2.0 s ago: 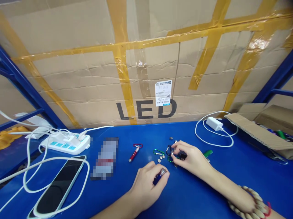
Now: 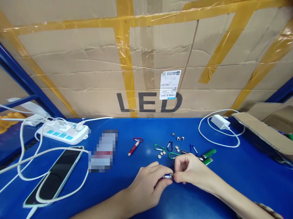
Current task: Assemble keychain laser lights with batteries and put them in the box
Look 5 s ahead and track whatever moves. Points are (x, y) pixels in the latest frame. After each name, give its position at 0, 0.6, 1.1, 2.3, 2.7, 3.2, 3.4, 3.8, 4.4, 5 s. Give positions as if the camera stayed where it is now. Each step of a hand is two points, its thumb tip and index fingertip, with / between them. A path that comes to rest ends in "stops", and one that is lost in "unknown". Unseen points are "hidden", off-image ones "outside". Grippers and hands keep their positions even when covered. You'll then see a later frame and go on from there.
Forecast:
blue keychain laser light: (166, 177) (165, 174) (165, 177) (166, 171) (167, 174) (164, 171) (165, 169) (165, 172) (161, 172) (161, 168)
small silver end cap: (173, 176) (172, 175) (172, 177) (172, 171) (174, 174) (172, 170) (172, 168) (172, 172) (169, 170) (169, 166)
left hand: (169, 176)/(173, 180) (169, 173)/(175, 181) (167, 179)/(168, 181) (167, 172)/(173, 173) (168, 176)/(172, 181) (167, 171)/(175, 174) (165, 169)/(173, 169) (166, 173)/(172, 177) (165, 171)/(168, 175) (164, 168)/(171, 166)
right hand: (167, 181)/(178, 176) (175, 175)/(173, 180) (171, 182)/(173, 182) (169, 174)/(177, 177) (172, 179)/(175, 183) (168, 169)/(177, 187) (170, 171)/(174, 169) (175, 174)/(173, 176) (167, 168)/(174, 175) (168, 163)/(171, 166)

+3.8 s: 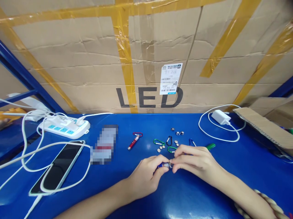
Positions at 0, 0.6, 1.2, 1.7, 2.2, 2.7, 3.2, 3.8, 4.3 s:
blue keychain laser light: (164, 165) (161, 164) (161, 161) (162, 165) (161, 163) (159, 160) (164, 168) (161, 160) (162, 166)
small silver end cap: (171, 164) (168, 162) (168, 159) (170, 165) (168, 162) (168, 158) (172, 169) (169, 158) (170, 166)
left hand: (166, 165)/(171, 169) (164, 164)/(167, 167) (163, 161)/(170, 159) (165, 166)/(168, 169) (163, 162)/(167, 167) (163, 160)/(168, 158) (166, 167)/(168, 173) (163, 160)/(170, 159) (164, 166)/(166, 171)
right hand: (174, 166)/(172, 168) (166, 160)/(173, 167) (167, 156)/(170, 159) (172, 165)/(171, 168) (164, 162)/(174, 168) (167, 163)/(168, 155) (169, 177)/(178, 174) (170, 164)/(170, 158) (172, 168)/(172, 170)

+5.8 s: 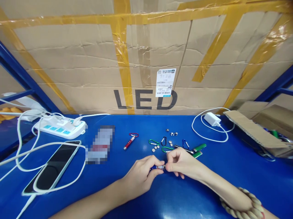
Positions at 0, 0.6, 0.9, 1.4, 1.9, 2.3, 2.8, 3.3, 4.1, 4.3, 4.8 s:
blue keychain laser light: (157, 167) (154, 161) (156, 166) (154, 164) (153, 161) (153, 161) (149, 155) (148, 155) (148, 156) (149, 157) (147, 155)
small silver end cap: (165, 167) (162, 160) (163, 167) (162, 165) (161, 161) (162, 161) (156, 149) (152, 147) (150, 149) (150, 150) (147, 148)
blue carabiner clip: (185, 144) (185, 144) (185, 144) (185, 144) (185, 144) (185, 144) (184, 145) (184, 145) (163, 164) (163, 164) (161, 161)
left hand: (160, 168)/(164, 169) (159, 161)/(164, 166) (160, 168)/(164, 174) (159, 166)/(159, 171) (158, 161)/(160, 165) (160, 162)/(160, 163) (161, 154)/(155, 151) (163, 160)/(152, 158) (164, 155)/(152, 159) (165, 160)/(152, 160) (160, 155)/(150, 157)
right hand: (160, 167)/(171, 169) (163, 164)/(162, 160) (165, 172)/(165, 171) (160, 167)/(164, 170) (160, 162)/(165, 165) (160, 164)/(165, 163) (180, 140)/(184, 142) (182, 145)/(182, 145) (159, 159)/(153, 155) (160, 158)/(153, 154) (160, 159)/(154, 152)

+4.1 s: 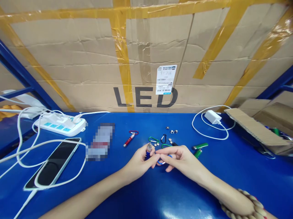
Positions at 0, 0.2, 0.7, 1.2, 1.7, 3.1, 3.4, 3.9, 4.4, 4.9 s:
blue keychain laser light: (148, 153) (148, 154) (146, 151) (147, 152) (149, 154) (155, 151) (148, 153) (141, 149) (136, 146) (131, 143)
small silver end cap: (149, 146) (150, 147) (147, 145) (149, 146) (151, 150) (157, 148) (154, 147) hidden hidden hidden
blue carabiner clip: (163, 161) (163, 161) (160, 158) (161, 160) (163, 160) (163, 151) (160, 150) (140, 138) (140, 137) (140, 136)
left hand: (163, 152)/(151, 155) (164, 157)/(152, 157) (160, 152)/(150, 154) (160, 151)/(150, 156) (162, 153)/(151, 159) (159, 151)/(157, 163) (154, 151)/(156, 150) (139, 139)/(143, 136) (138, 139)/(144, 137) (154, 159)/(159, 162)
right hand: (158, 156)/(153, 152) (159, 154)/(152, 151) (159, 156)/(154, 149) (161, 163)/(154, 158) (161, 159)/(157, 161) (165, 155)/(158, 146) (164, 153)/(154, 142) (172, 140)/(167, 135) (180, 139)/(183, 138) (180, 138)/(180, 140)

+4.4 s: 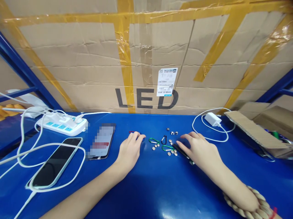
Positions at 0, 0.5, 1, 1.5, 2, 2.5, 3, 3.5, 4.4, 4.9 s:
green keychain laser light: hidden hidden hidden hidden (156, 155) (155, 148) (151, 149) (151, 154) (152, 163) (154, 163)
left hand: (138, 140)/(145, 138) (154, 160)/(160, 163) (154, 161)/(158, 164) (155, 161)/(161, 162) (161, 160)/(157, 151) (154, 150)/(154, 149) (152, 150)/(151, 151) (154, 155)/(157, 153) (155, 160)/(149, 170) (157, 160)/(151, 168)
right hand: (181, 141)/(183, 140) (180, 140)/(180, 142) (181, 141)/(172, 138) (179, 136)/(172, 133) (165, 154)/(165, 156) (166, 146)/(162, 142) (168, 155)/(168, 153) (169, 156)/(165, 156) (166, 154)/(162, 154) (166, 153)/(164, 155)

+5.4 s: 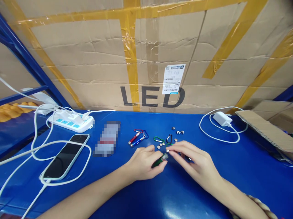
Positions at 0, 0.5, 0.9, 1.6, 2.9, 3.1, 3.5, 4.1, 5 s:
green keychain laser light: (160, 161) (160, 161) (160, 163) (153, 145) (161, 150) (161, 151) (162, 155) (156, 146) (158, 148)
silver button battery: (168, 150) (166, 157) (165, 160) hidden hidden hidden hidden hidden hidden
silver button battery: hidden hidden hidden hidden hidden (170, 145) (166, 153) hidden hidden
left hand: (164, 159)/(159, 164) (165, 159)/(160, 163) (167, 162)/(162, 163) (156, 143)/(155, 152) (162, 150)/(165, 152) (164, 152)/(165, 154) (166, 156)/(165, 159) (157, 146)/(159, 152) (159, 149)/(162, 147)
right hand: (173, 152)/(167, 151) (171, 158)/(166, 158) (168, 163)/(166, 163) (165, 160)/(157, 146) (168, 154)/(170, 156) (174, 149)/(170, 148) (171, 157)/(167, 156) (164, 158)/(158, 148) (167, 152)/(165, 152)

